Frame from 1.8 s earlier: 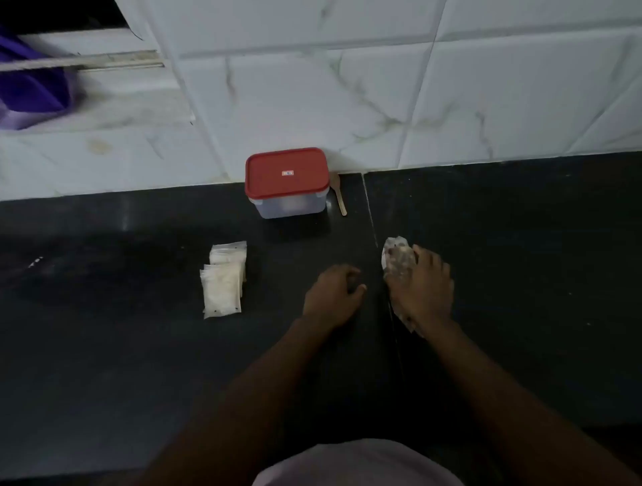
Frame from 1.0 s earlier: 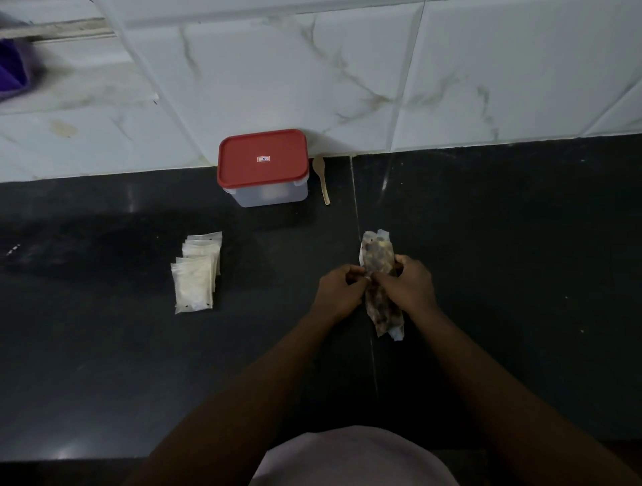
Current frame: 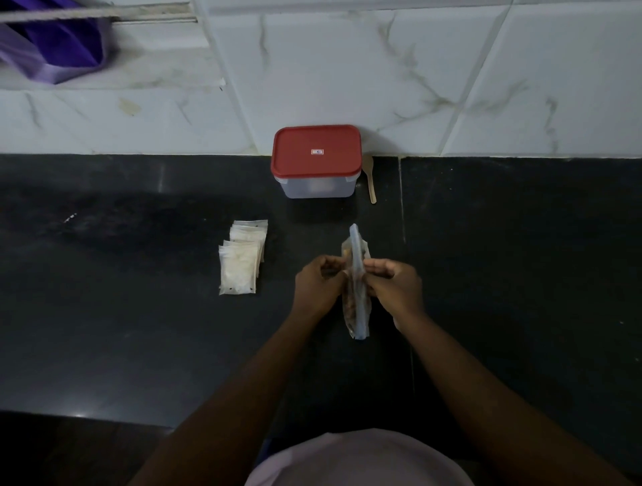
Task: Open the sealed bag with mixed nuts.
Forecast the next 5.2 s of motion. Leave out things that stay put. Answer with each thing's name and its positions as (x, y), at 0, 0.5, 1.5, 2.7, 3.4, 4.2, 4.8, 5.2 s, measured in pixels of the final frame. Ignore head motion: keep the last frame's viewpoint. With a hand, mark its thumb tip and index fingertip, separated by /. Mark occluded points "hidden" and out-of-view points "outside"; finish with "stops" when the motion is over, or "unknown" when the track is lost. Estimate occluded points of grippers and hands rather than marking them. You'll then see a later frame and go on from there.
large zip bag of mixed nuts: (356, 283) (336, 277) (323, 270) (316, 272) (319, 270) (324, 260) (318, 266) (326, 267)
left hand: (345, 271)/(345, 262) (337, 262)/(331, 266) (316, 243)/(324, 240) (314, 243)/(321, 241) (311, 243)/(313, 239) (300, 225)/(293, 234) (303, 245)/(311, 248) (282, 239)/(298, 238)
right hand: (364, 276)/(363, 263) (350, 268)/(346, 254) (327, 249)/(328, 239) (320, 249)/(322, 243) (331, 246)/(327, 248) (366, 227)/(367, 230) (321, 249)/(329, 251) (374, 255)/(359, 249)

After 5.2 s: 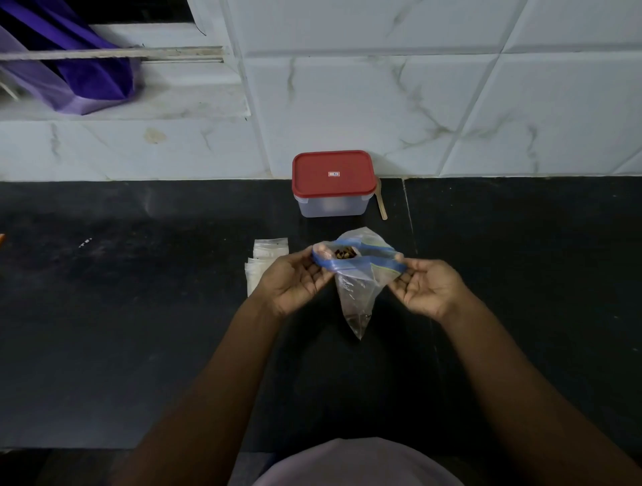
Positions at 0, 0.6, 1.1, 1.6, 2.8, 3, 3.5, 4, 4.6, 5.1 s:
left hand: (317, 251)/(330, 250) (315, 262)/(327, 262) (334, 236)/(341, 247) (330, 238)/(335, 246) (320, 272)/(325, 273) (322, 269)/(331, 268) (328, 251)/(333, 261) (330, 250)/(336, 258) (321, 277)/(329, 278) (320, 272)/(338, 272)
right hand: (401, 263)/(387, 258) (390, 266)/(382, 265) (374, 241)/(370, 248) (377, 243)/(372, 252) (384, 274)/(378, 269) (379, 277)/(375, 271) (380, 248)/(375, 257) (374, 254)/(370, 266) (384, 282)/(374, 279) (380, 259)/(365, 267)

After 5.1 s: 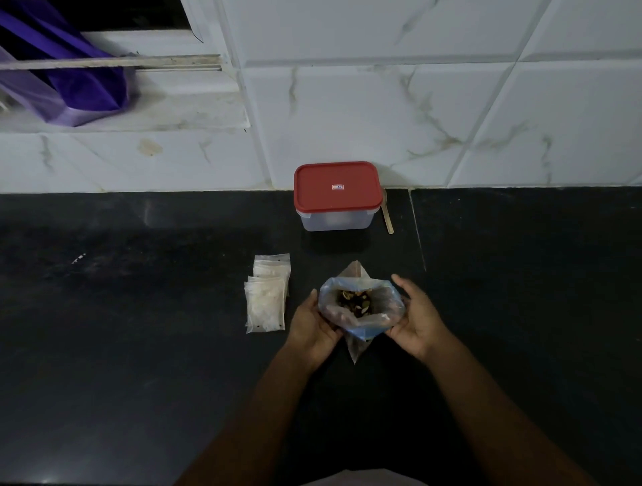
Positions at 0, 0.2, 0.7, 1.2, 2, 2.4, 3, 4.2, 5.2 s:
left hand: (323, 293)/(343, 293) (336, 291)/(336, 293) (331, 280)/(336, 286) (342, 294)/(334, 300) (332, 311)/(340, 303) (354, 307)/(348, 309) (347, 336)/(349, 319) (332, 277)/(335, 282) (343, 319)/(347, 309)
right hand: (388, 280)/(372, 288) (373, 295)/(385, 286) (384, 280)/(384, 290) (380, 289)/(391, 306) (394, 303)/(379, 306) (377, 296)/(381, 299) (397, 318)/(384, 312) (385, 273)/(381, 277) (400, 308)/(382, 303)

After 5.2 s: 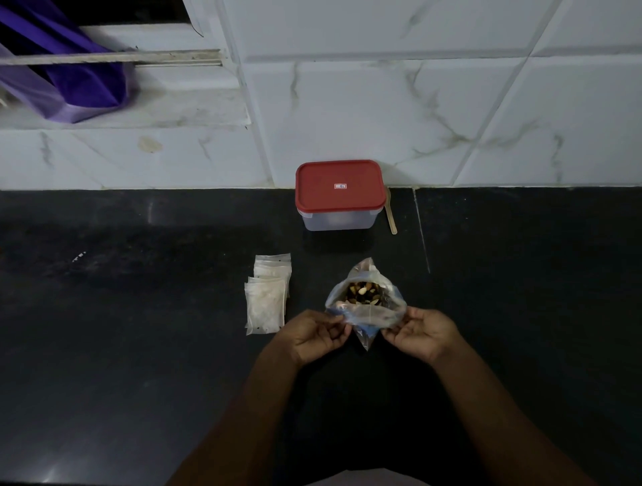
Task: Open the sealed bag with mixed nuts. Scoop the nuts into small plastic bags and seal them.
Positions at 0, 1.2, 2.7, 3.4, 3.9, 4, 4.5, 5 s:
large zip bag of mixed nuts: (366, 303) (368, 303) (406, 307) stops
small clear zip bag: (265, 307) (265, 307) (265, 307) (265, 307) (268, 296) (268, 296) (269, 294) (305, 289)
left hand: (344, 323)/(348, 311) (357, 312)/(344, 304) (382, 299)/(374, 284) (345, 287)/(333, 266) (291, 301)/(254, 280) (292, 303)/(245, 284) (288, 304)/(246, 278) (325, 310)/(299, 267)
right hand: (403, 311)/(384, 305) (384, 308)/(397, 294) (429, 295)/(434, 279) (367, 296)/(373, 267) (311, 304)/(312, 283) (303, 303)/(303, 284) (306, 296)/(307, 281) (316, 282)/(314, 275)

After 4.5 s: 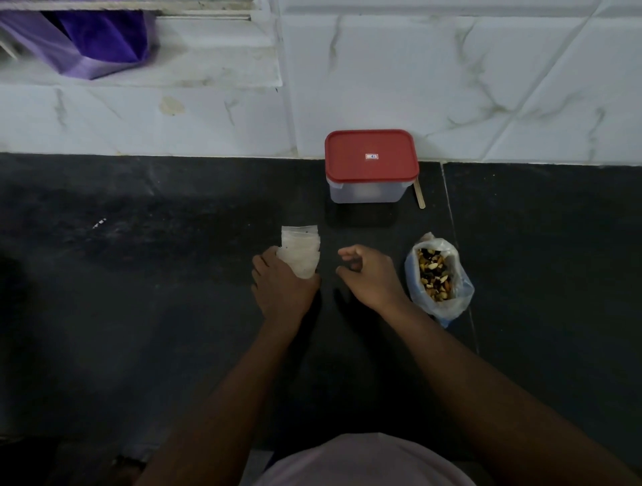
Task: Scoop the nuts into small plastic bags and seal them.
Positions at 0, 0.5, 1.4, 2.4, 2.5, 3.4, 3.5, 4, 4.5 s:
small clear zip bag: (298, 265) (339, 260) (380, 267) (402, 232) (400, 231) (407, 262) (407, 267) (410, 281) (409, 287)
small wooden spoon: (418, 188) (418, 188) (418, 188) (419, 181) (418, 181) (450, 201) (452, 217) (473, 257) (461, 259)
left hand: (320, 275)/(276, 248) (360, 280)/(333, 237) (403, 278)/(390, 244) (413, 240)/(399, 210) (411, 241)/(399, 211) (419, 275)/(411, 241) (420, 279)/(410, 245) (423, 294)/(415, 260) (420, 302)/(416, 268)
right hand: (338, 267)/(339, 252) (352, 252)/(349, 245) (397, 262)/(401, 249) (420, 195)/(428, 190) (417, 198)/(425, 195) (470, 214)/(469, 208) (476, 224)/(474, 216) (489, 260)/(487, 248) (467, 263)/(460, 254)

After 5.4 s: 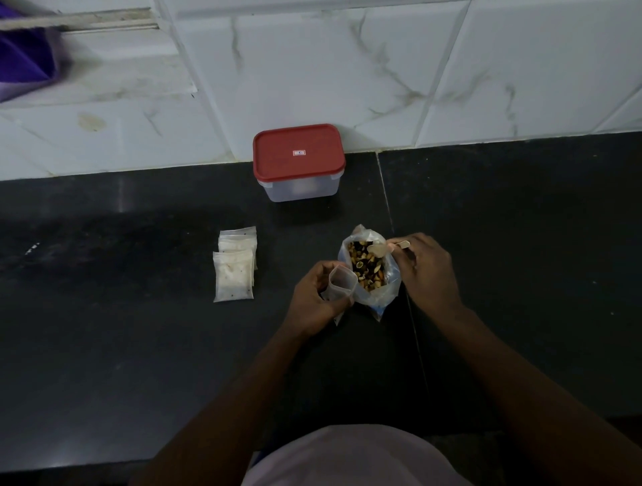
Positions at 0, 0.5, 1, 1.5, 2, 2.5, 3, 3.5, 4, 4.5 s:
small clear zip bag: (339, 286) (344, 287) (342, 285) (335, 272) (331, 262) (336, 256) (339, 258) (331, 268) (334, 270) (336, 272)
small wooden spoon: (388, 246) (391, 248) (390, 253) (392, 246) (393, 233) (382, 234) (368, 250) (388, 244) (385, 247) (383, 250)
left hand: (349, 299)/(345, 268) (354, 301)/(350, 270) (353, 299)/(348, 269) (347, 283)/(339, 255) (342, 270)/(335, 242) (350, 265)/(340, 234) (343, 271)/(344, 240) (343, 280)/(334, 254) (345, 281)/(338, 264) (346, 286)/(339, 268)
right hand: (396, 246)/(393, 242) (396, 242)/(394, 249) (400, 244)/(392, 255) (404, 242)/(394, 245) (408, 229)/(397, 230) (394, 223)/(385, 235) (378, 258)/(375, 243) (391, 244)/(390, 239) (388, 245)/(388, 243) (385, 247)/(387, 246)

